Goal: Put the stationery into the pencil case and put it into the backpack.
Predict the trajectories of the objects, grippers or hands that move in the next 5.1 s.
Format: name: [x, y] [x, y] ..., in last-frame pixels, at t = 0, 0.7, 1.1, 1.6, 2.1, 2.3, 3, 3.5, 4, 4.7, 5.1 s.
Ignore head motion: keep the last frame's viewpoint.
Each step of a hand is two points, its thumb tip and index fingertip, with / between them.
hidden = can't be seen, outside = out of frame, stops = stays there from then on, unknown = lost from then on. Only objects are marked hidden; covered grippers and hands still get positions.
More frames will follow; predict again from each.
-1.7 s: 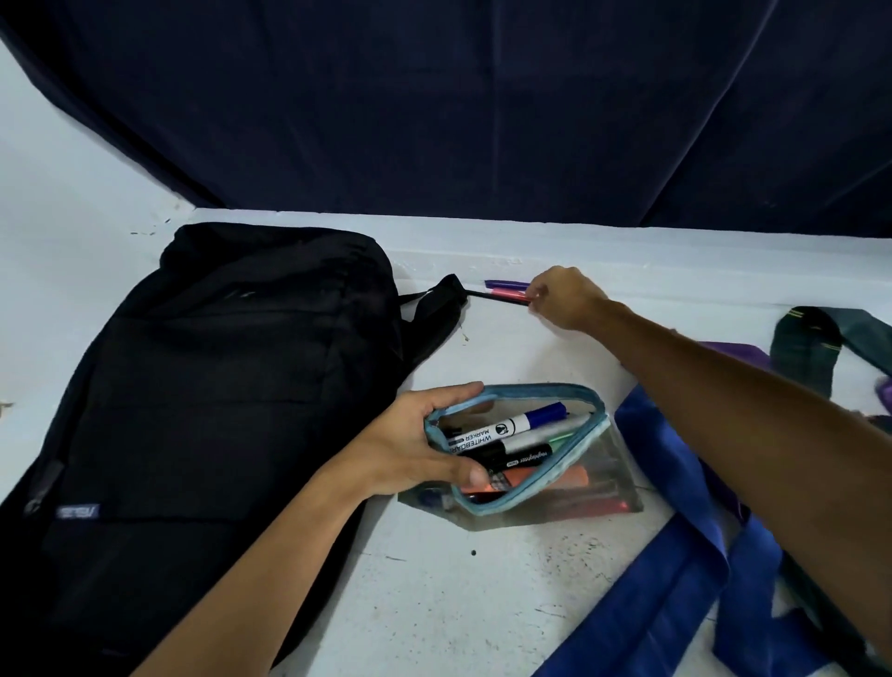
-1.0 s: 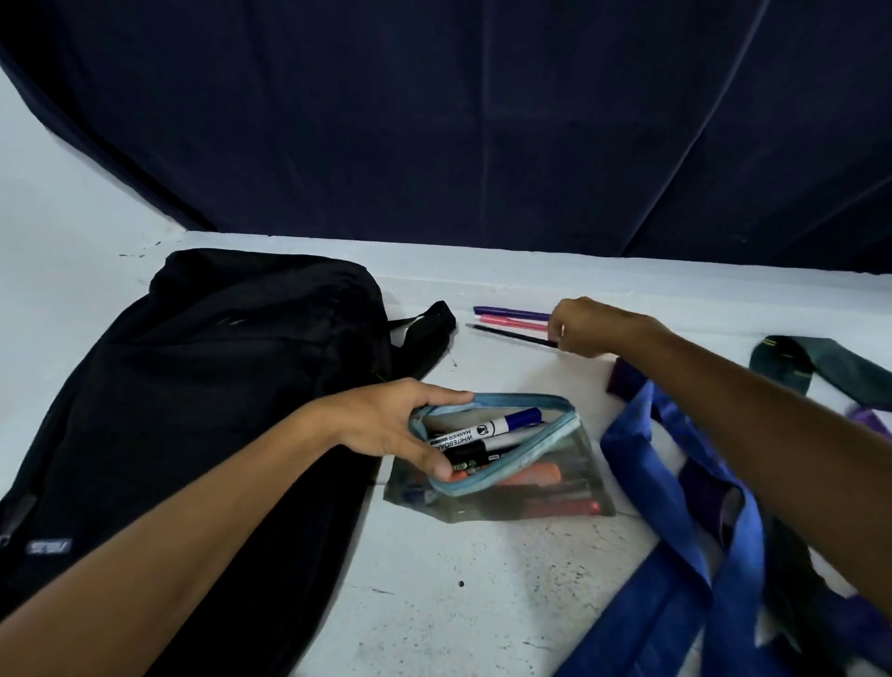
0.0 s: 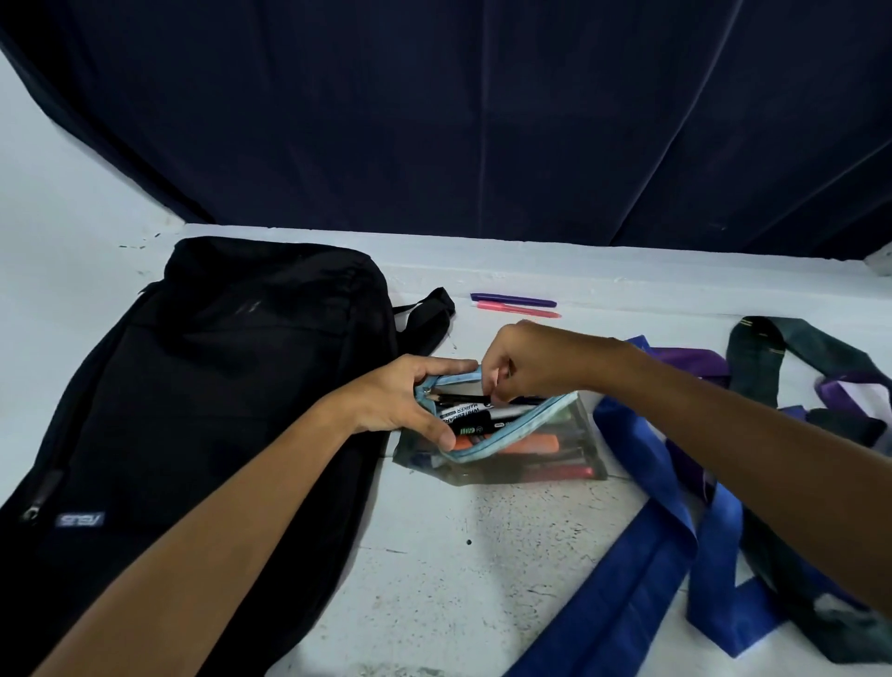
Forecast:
pink pen: [519, 310] [511, 308] [499, 302] [490, 402] [486, 407] [486, 407] [486, 407] [486, 407] [486, 407] [486, 407] [514, 414]
purple pen: [513, 300] [513, 300] [513, 300] [513, 300] [507, 298] [509, 299] [516, 330] [494, 381] [477, 417] [477, 417] [495, 439]
clear pencil case with blue zipper: [502, 436] [502, 428] [500, 427] [502, 427] [501, 425] [502, 426] [502, 426] [502, 428] [501, 436] [503, 457] [536, 458]
left hand: [461, 454]/[472, 379] [458, 451]/[471, 377] [458, 443]/[469, 375] [461, 443]/[474, 375] [457, 444]/[473, 374] [450, 444]/[472, 375] [459, 444]/[471, 375] [464, 447]/[478, 384] [460, 471]/[487, 388] [450, 391]/[430, 443] [456, 399]/[420, 437]
right hand: [489, 396]/[481, 398] [522, 314]/[522, 308] [508, 302]/[508, 306] [503, 402]/[504, 400] [528, 312]/[516, 305] [529, 308]/[520, 292] [533, 323]/[530, 321] [506, 381]/[500, 382] [524, 383]/[529, 402] [555, 369]/[592, 415] [628, 372]/[660, 419]

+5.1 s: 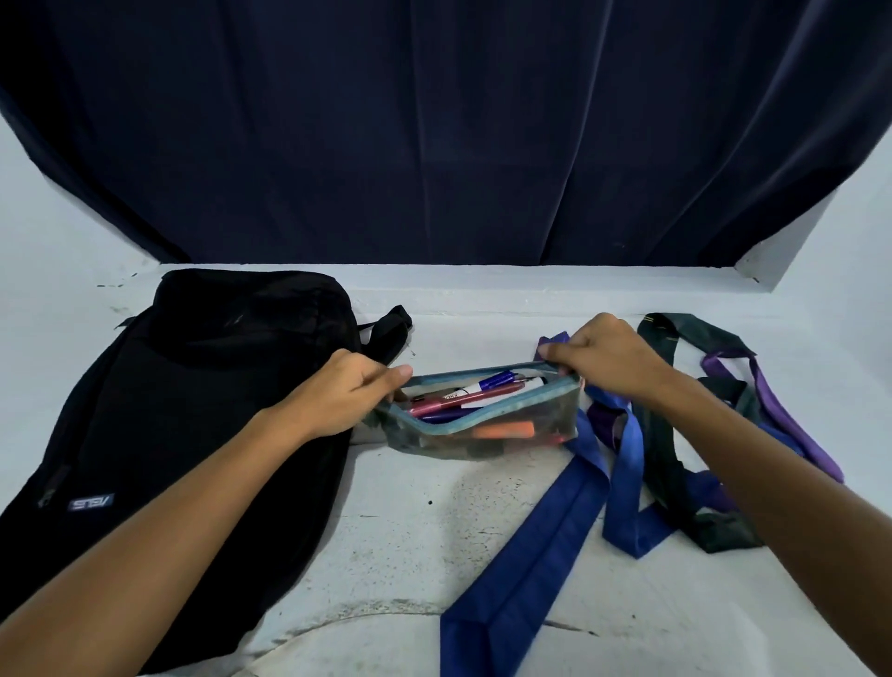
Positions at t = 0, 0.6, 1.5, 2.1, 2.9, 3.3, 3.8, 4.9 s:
pink pen: [467, 399] [528, 452] hidden hidden hidden hidden hidden hidden
clear pencil case with blue zipper: [478, 415] [533, 488] [515, 489] [513, 486] [519, 462] [516, 457] [519, 454] [513, 463]
left hand: [411, 365]/[386, 408] [430, 467]/[445, 451] [429, 458]/[425, 439] [429, 439]/[433, 430] [427, 389]/[434, 384] [423, 376]/[431, 370] [429, 372]/[437, 364] [429, 376]/[432, 371]
right hand: [543, 345]/[569, 378] [607, 420]/[643, 466] [452, 417]/[438, 437] [428, 395]/[443, 430] [451, 368]/[483, 409] [453, 366]/[486, 404] [459, 360]/[493, 398] [486, 432]/[488, 415]

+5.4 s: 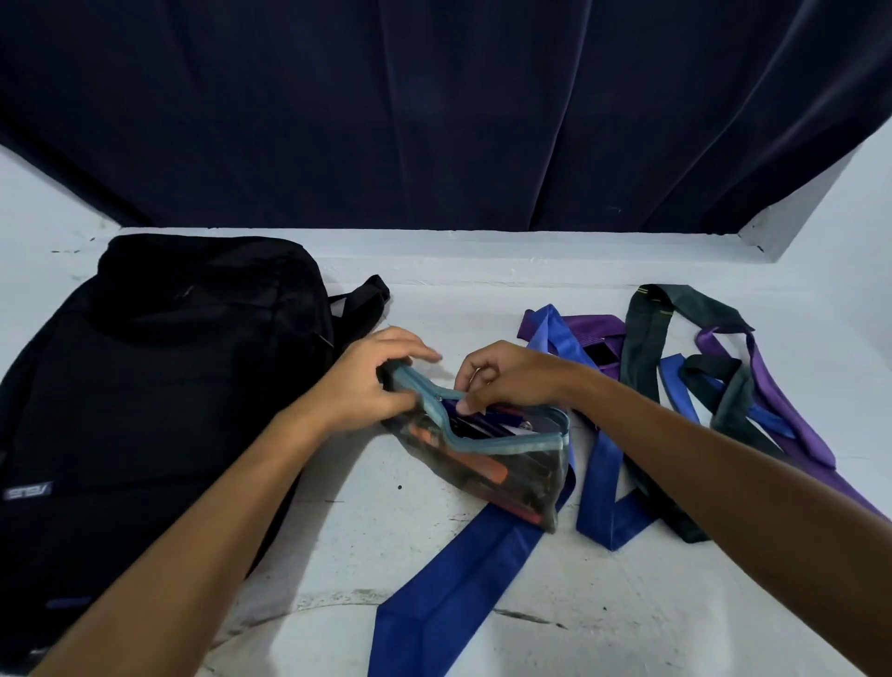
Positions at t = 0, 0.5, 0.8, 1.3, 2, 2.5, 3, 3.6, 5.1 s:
clear pencil case with blue zipper: [484, 452] [474, 469] [471, 470] [460, 470] [450, 461] [468, 466] [486, 459] [524, 511] [529, 620]
left hand: [416, 392]/[439, 360] [414, 410]/[421, 400] [416, 398]/[419, 393] [416, 395]/[419, 390] [403, 385]/[409, 379] [419, 380]/[427, 373] [417, 376]/[421, 374] [437, 392]/[433, 392] [7, 428]/[40, 435]
right hand: [457, 407]/[457, 399] [471, 404]/[463, 412] [447, 347]/[437, 396] [421, 326]/[426, 407] [418, 334]/[455, 406] [465, 350]/[499, 420] [538, 368]/[581, 437] [520, 489]/[509, 460] [188, 461]/[240, 437]

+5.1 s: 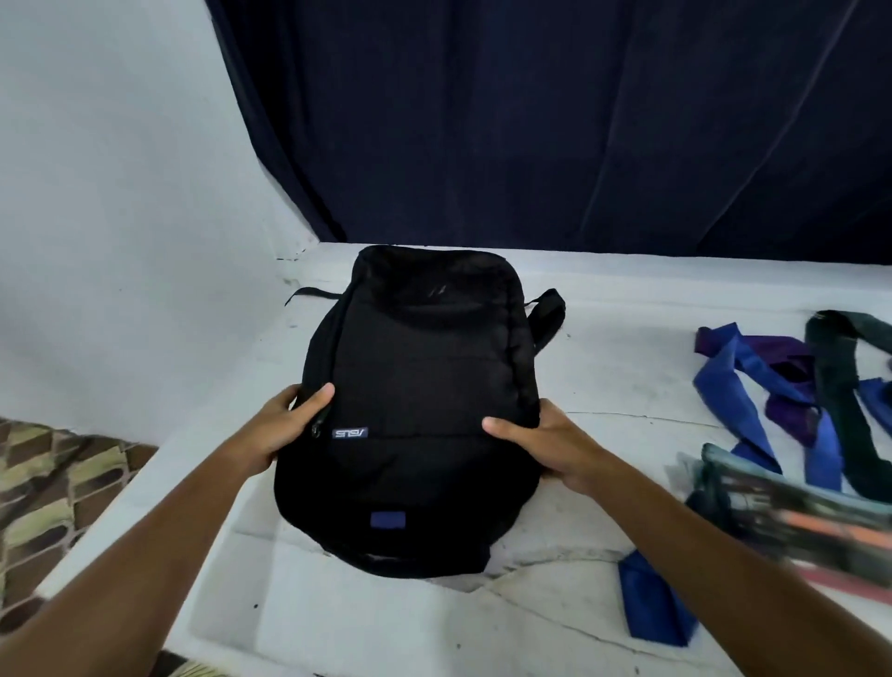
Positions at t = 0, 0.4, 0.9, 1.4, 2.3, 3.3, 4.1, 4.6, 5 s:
black backpack: [415, 408] [470, 409] [543, 377] [565, 355] [567, 354] [549, 353] [539, 350] [478, 348] [483, 350]
left hand: [340, 381]/[329, 395] [384, 402]/[381, 421] [500, 398]/[540, 423] [583, 387]/[589, 434] [660, 396]/[656, 390] [413, 289]/[403, 313] [398, 303]/[430, 327] [339, 309]/[376, 330] [369, 274]/[359, 277]
right hand: [478, 420]/[491, 409] [547, 401]/[563, 393] [603, 420]/[609, 377] [652, 442]/[637, 366] [664, 410]/[660, 375] [670, 369]/[683, 352] [617, 318]/[601, 329] [550, 311]/[540, 320] [557, 324]/[562, 325]

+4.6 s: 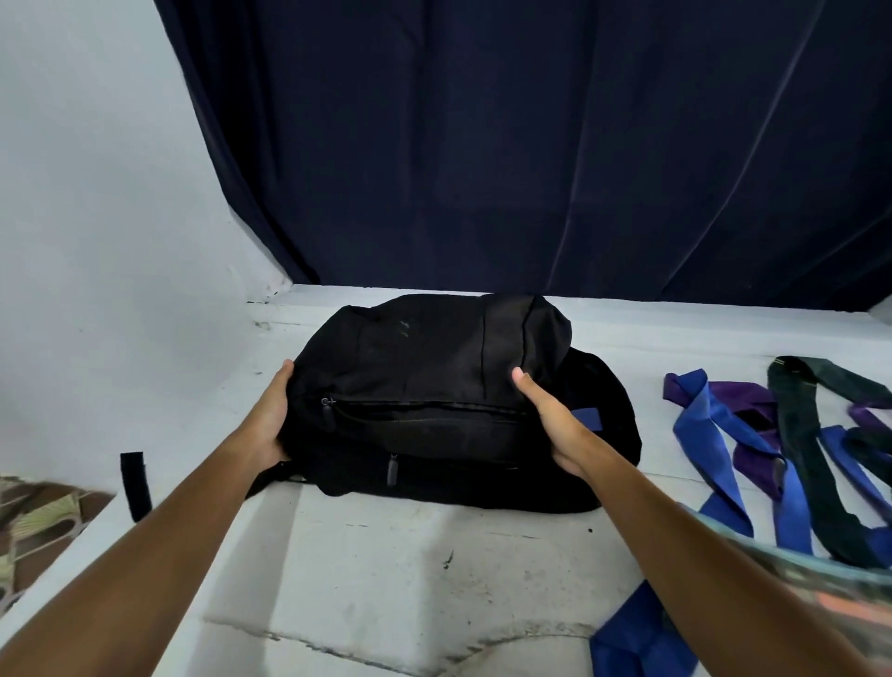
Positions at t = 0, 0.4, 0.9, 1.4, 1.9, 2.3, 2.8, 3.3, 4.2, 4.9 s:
clear pencil case with blue zipper: [815, 593] [815, 593] [823, 619] [817, 621] [530, 473] [452, 493] [425, 492] [438, 439] [466, 463] [378, 420]
black backpack: [443, 402] [447, 406] [449, 411] [449, 411] [449, 411] [438, 395] [418, 399] [410, 402] [424, 405] [424, 402]
left hand: [299, 361]/[339, 382] [329, 327]/[321, 329] [771, 565]/[749, 485] [736, 599]/[710, 550] [399, 356]/[399, 358] [391, 400]/[384, 381] [392, 353]/[377, 362] [382, 328]/[372, 336] [392, 380]/[387, 377] [389, 311]/[374, 334]
right hand: [515, 364]/[508, 368] [521, 379]/[529, 374] [828, 607]/[797, 511] [855, 657]/[811, 595] [565, 483]/[531, 450] [493, 492]/[471, 469] [468, 492]/[459, 478] [472, 441]/[477, 439] [498, 463]/[499, 456] [420, 395]/[439, 425]

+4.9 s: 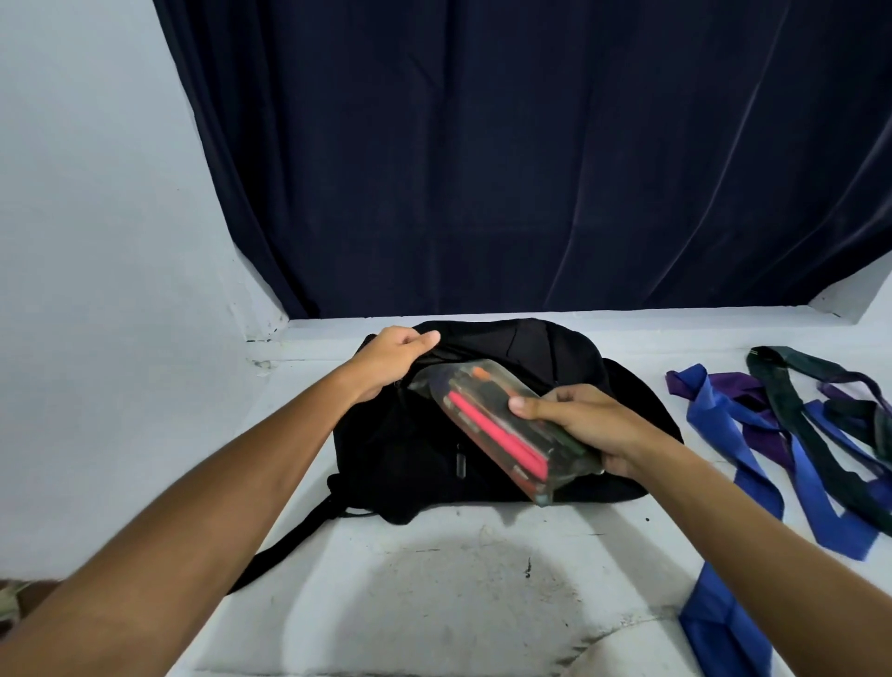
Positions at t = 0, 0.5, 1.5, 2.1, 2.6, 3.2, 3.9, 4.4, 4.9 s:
clear pencil case with blue zipper: [502, 426] [487, 410] [452, 383] [419, 359] [411, 362] [421, 369] [421, 355] [413, 355] [413, 359]
black backpack: [485, 416] [492, 417] [493, 413] [500, 401] [499, 394] [502, 396] [502, 393] [501, 388] [485, 401]
left hand: [440, 333]/[424, 357] [448, 316]/[419, 337] [460, 297]/[414, 316] [451, 281]/[402, 301] [441, 282]/[393, 299] [440, 280]/[391, 300] [429, 259]/[380, 287] [417, 256]/[365, 288] [431, 274]/[378, 301]
right hand: [510, 405]/[535, 429] [483, 378]/[504, 400] [462, 416]/[462, 381] [422, 367]/[421, 351] [417, 359]/[416, 355] [417, 348]/[423, 350] [417, 360]/[417, 359] [413, 358]/[420, 358] [447, 373]/[453, 385]

